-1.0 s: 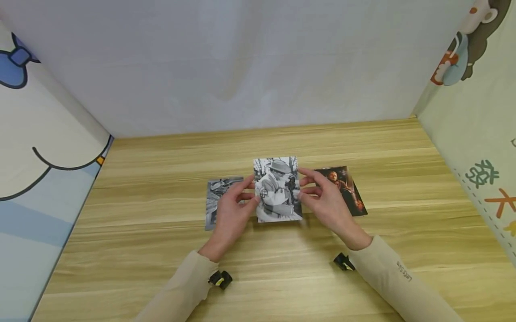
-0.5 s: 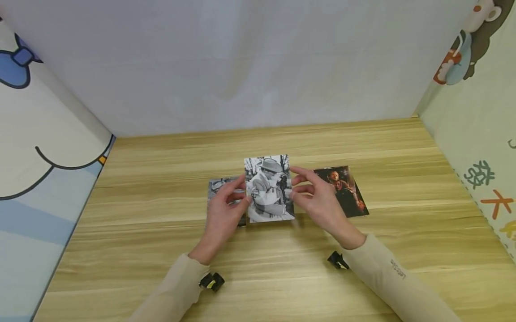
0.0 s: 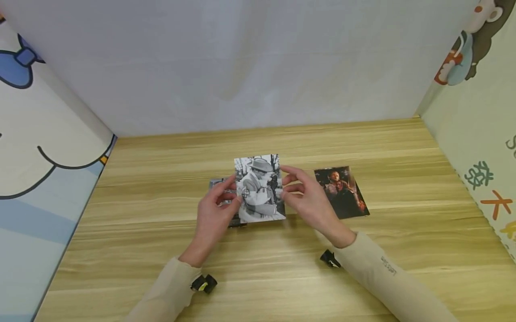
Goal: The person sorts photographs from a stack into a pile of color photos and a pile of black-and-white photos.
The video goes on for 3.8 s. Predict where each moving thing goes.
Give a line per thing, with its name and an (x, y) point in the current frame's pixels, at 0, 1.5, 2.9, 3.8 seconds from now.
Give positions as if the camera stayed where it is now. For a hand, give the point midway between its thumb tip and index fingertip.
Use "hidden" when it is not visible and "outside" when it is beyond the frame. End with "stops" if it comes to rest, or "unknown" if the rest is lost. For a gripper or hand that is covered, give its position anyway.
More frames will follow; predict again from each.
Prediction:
black-and-white photo of a man in a hat: (260, 189) (230, 191) (225, 194) (226, 200)
left hand: (237, 186) (209, 184) (207, 188) (209, 194)
right hand: (276, 180) (247, 181) (241, 185) (241, 189)

